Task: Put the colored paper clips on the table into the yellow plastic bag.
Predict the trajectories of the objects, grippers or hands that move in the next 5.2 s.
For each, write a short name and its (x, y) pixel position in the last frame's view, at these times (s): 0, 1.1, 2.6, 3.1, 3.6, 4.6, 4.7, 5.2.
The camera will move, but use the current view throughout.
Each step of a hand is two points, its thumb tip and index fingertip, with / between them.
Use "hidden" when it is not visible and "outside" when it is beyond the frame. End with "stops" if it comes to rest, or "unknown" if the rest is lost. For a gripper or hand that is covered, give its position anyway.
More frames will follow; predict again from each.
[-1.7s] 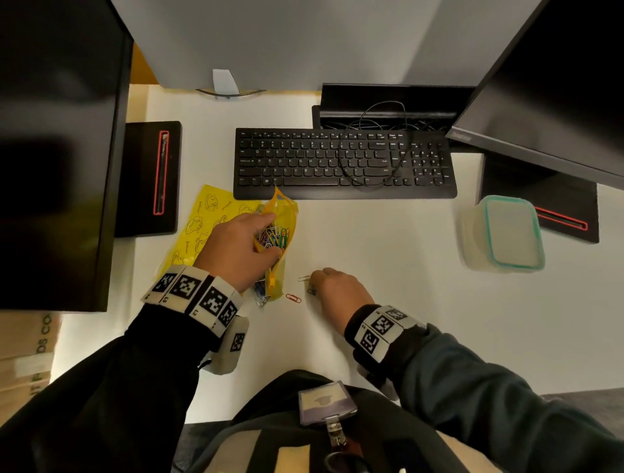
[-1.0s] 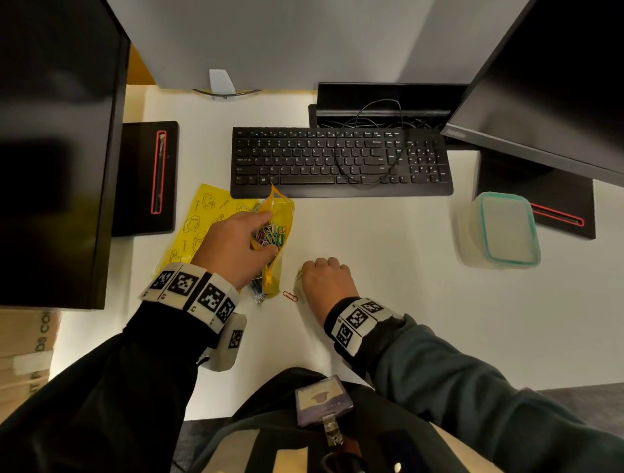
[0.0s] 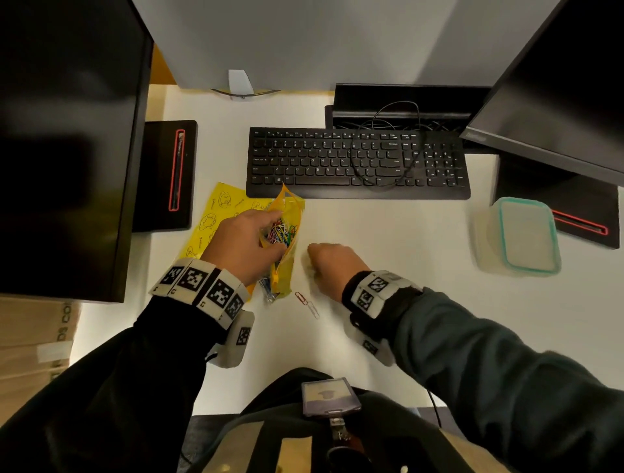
right hand: (320, 264)/(313, 262) (346, 291)/(345, 293) (315, 308)/(307, 300) (308, 293)/(293, 284) (313, 298)/(302, 287) (327, 276)/(316, 269) (323, 279)/(316, 271) (348, 247)/(342, 249)

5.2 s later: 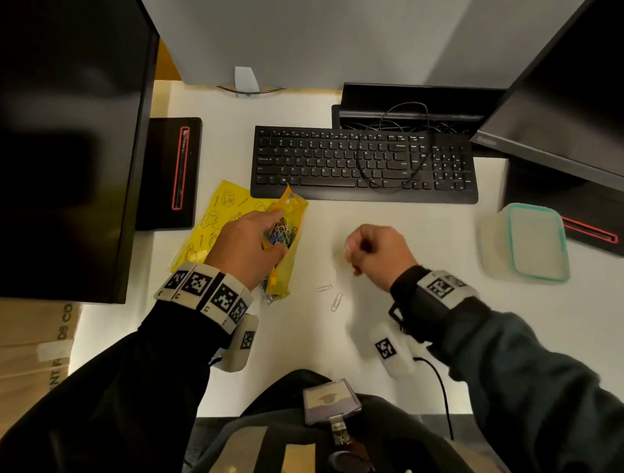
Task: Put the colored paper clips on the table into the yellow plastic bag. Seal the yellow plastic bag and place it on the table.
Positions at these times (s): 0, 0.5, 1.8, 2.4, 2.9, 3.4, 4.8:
yellow zip bag of paper clips: (283, 239) (284, 240) (286, 240) (298, 229) (356, 209) (365, 219) (337, 202)
empty yellow printed zip bag: (217, 216) (217, 216) (217, 216) (217, 216) (217, 216) (217, 216) (237, 251)
left hand: (286, 242)/(280, 205) (290, 246)/(286, 207) (296, 245)/(282, 204) (296, 230)/(285, 197) (386, 255)/(390, 219) (396, 226)/(381, 231) (262, 286)/(257, 273)
right hand: (354, 251)/(348, 253) (305, 210)/(288, 200) (337, 257)/(329, 256) (290, 272)/(329, 275) (398, 241)/(402, 246) (402, 238)/(405, 252) (358, 241)/(348, 203)

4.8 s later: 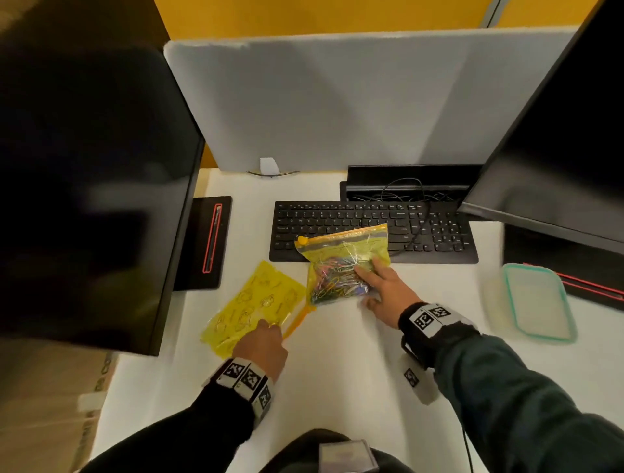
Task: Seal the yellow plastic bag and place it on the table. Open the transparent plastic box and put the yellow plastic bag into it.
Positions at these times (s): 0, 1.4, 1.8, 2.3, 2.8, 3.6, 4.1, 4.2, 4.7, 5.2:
yellow zip bag of paper clips: (343, 265) (357, 253) stops
empty yellow printed zip bag: (255, 310) (345, 365) (331, 348) (328, 315) (328, 315) (339, 325) (366, 291) (357, 279) (356, 303) (353, 327)
transparent plastic box: (529, 305) (389, 345) (378, 344) (373, 346) (361, 336) (383, 337) stops
clear lid with green rim: (539, 302) (391, 341) (379, 340) (373, 343) (360, 333) (433, 291) (446, 299) stops
left hand: (277, 343)/(273, 331) (387, 317)/(375, 325) (359, 313)/(341, 321) (359, 342)/(335, 362) (349, 298)/(327, 308) (324, 304)/(309, 284) (389, 293)/(374, 294) (405, 302)/(397, 304) (333, 279)/(351, 281) (349, 305)/(357, 297)
right hand: (364, 300)/(355, 266) (397, 349)/(408, 339) (393, 313)/(418, 288) (370, 296)/(384, 310) (373, 296)/(390, 316) (455, 321)/(433, 298) (346, 332)/(361, 249) (355, 302)/(356, 251) (375, 334)/(345, 282) (360, 324)/(356, 291)

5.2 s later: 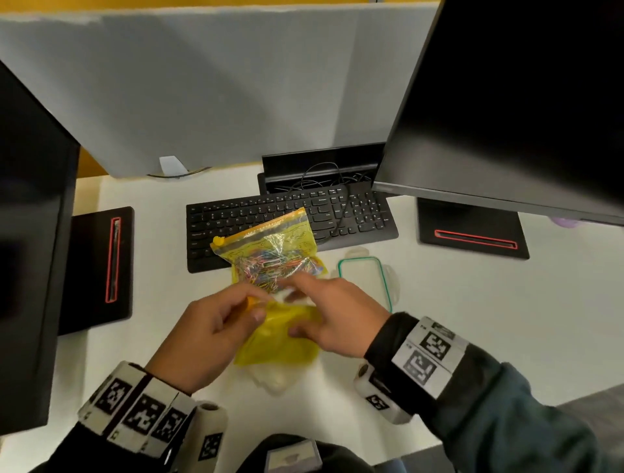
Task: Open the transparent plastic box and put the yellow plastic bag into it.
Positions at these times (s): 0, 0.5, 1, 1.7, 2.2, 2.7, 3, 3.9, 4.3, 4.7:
empty yellow printed zip bag: (277, 334) (268, 295) (282, 317) (286, 348) (294, 355) hidden hidden hidden hidden hidden
transparent plastic box: (278, 372) (278, 372) (278, 372) (278, 372) (278, 372) (301, 383) (283, 371) (260, 329) (259, 319) (252, 319)
clear lid with green rim: (366, 282) (366, 282) (366, 282) (366, 282) (375, 292) (319, 365) (310, 343) (289, 321) (288, 315) (277, 319)
left hand: (266, 313)/(275, 301) (265, 292)/(265, 278) (248, 318)/(279, 322) (286, 369)/(276, 337) (269, 378)/(280, 371) (280, 354)/(279, 345) (256, 334)/(275, 326) (264, 320)/(254, 311) (258, 305)/(255, 312) (253, 307)/(255, 310)
right hand: (285, 327)/(278, 292) (275, 304)/(268, 282) (313, 294)/(297, 304) (297, 326)/(291, 320) (365, 347)/(366, 331) (337, 336)/(338, 329) (330, 321)/(342, 317) (307, 295)/(321, 287) (304, 292)/(317, 292) (298, 286)/(308, 288)

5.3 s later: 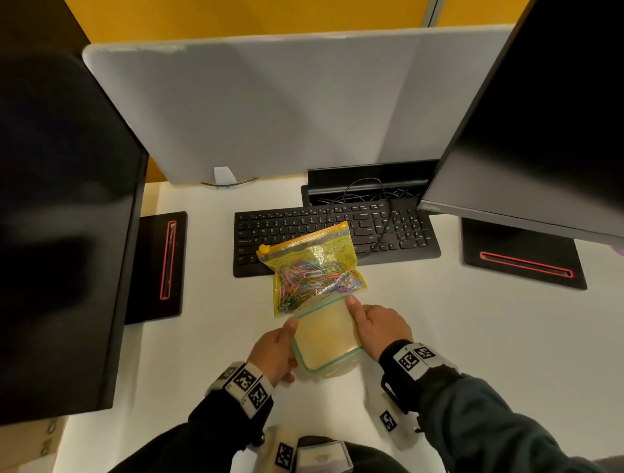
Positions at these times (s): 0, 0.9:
transparent plastic box: (328, 339) (354, 357)
clear lid with green rim: (328, 333) (356, 354)
left hand: (293, 315)/(299, 348) (344, 387)/(315, 314)
right hand: (350, 294)/(354, 322) (368, 389)/(366, 314)

